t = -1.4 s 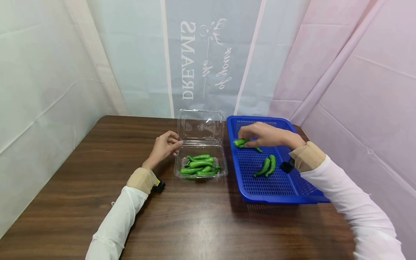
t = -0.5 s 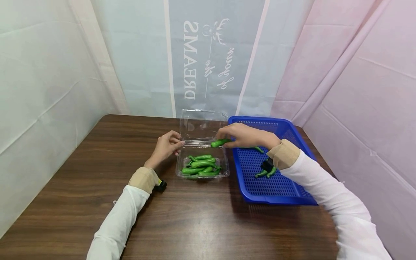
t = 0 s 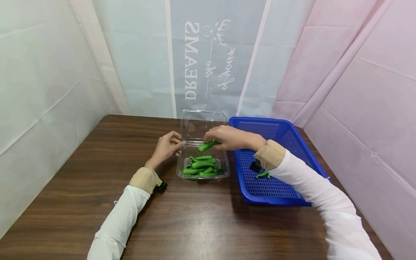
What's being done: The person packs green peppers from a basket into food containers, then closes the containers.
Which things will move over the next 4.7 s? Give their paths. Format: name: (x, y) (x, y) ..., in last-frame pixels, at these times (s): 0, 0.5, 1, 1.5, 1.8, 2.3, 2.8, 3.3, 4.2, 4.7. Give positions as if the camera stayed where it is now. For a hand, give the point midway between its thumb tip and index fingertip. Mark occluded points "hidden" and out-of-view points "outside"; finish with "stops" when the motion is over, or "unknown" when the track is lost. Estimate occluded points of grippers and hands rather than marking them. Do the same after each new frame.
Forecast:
green pepper: (208, 146) (201, 156) stops
right hand: (211, 147) (205, 156) (206, 159) (209, 153) (215, 149) (233, 145) (254, 152) (265, 162) (271, 169) (272, 169)

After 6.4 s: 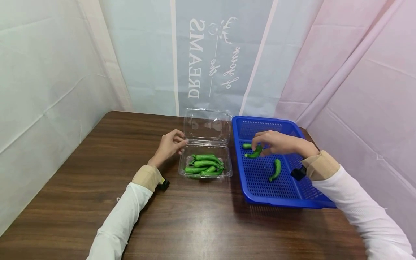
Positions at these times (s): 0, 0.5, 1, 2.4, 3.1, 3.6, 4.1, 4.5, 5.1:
curved green pepper: (255, 153) (241, 149) (220, 149) (209, 166) (212, 169) stops
right hand: (260, 156) (247, 151) (227, 153) (216, 165) (227, 156) (254, 153) (278, 165) (281, 171) (279, 169)

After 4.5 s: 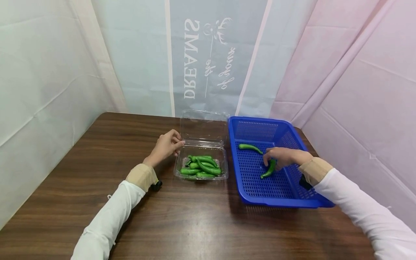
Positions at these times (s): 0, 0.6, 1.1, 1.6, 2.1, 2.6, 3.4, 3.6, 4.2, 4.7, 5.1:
curved green pepper: (270, 170) (267, 168) (266, 166) (264, 162) (257, 155) (246, 150) (218, 151) (209, 158) (206, 165) stops
right hand: (276, 170) (274, 169) (273, 169) (269, 165) (263, 159) (252, 155) (224, 156) (217, 161) (212, 167) (213, 168) (220, 159)

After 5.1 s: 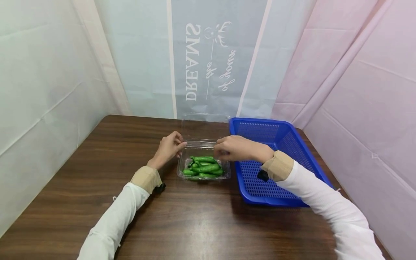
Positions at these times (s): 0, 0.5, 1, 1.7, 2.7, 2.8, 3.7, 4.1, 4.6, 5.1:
long-stemmed green pepper: (250, 148) (250, 148) (250, 148) (251, 148) (253, 154) (253, 154) (253, 147) (251, 145) (245, 144) (227, 142)
right hand: (221, 159) (236, 148) (247, 145) (250, 148) (255, 154) (255, 154) (256, 149) (254, 148) (249, 146) (232, 145)

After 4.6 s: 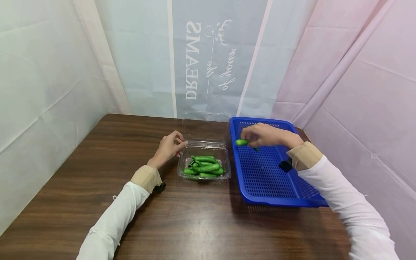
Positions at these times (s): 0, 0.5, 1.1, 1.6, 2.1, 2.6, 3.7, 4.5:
long-stemmed green pepper: (246, 143) (228, 141) (207, 153) (203, 158) stops
left hand: (187, 143) (187, 143) (187, 144) (187, 143) (187, 144) (187, 143) (183, 141) (174, 140)
right hand: (249, 145) (232, 144) (212, 153) (208, 159) (209, 142) (215, 120) (222, 130) (220, 155)

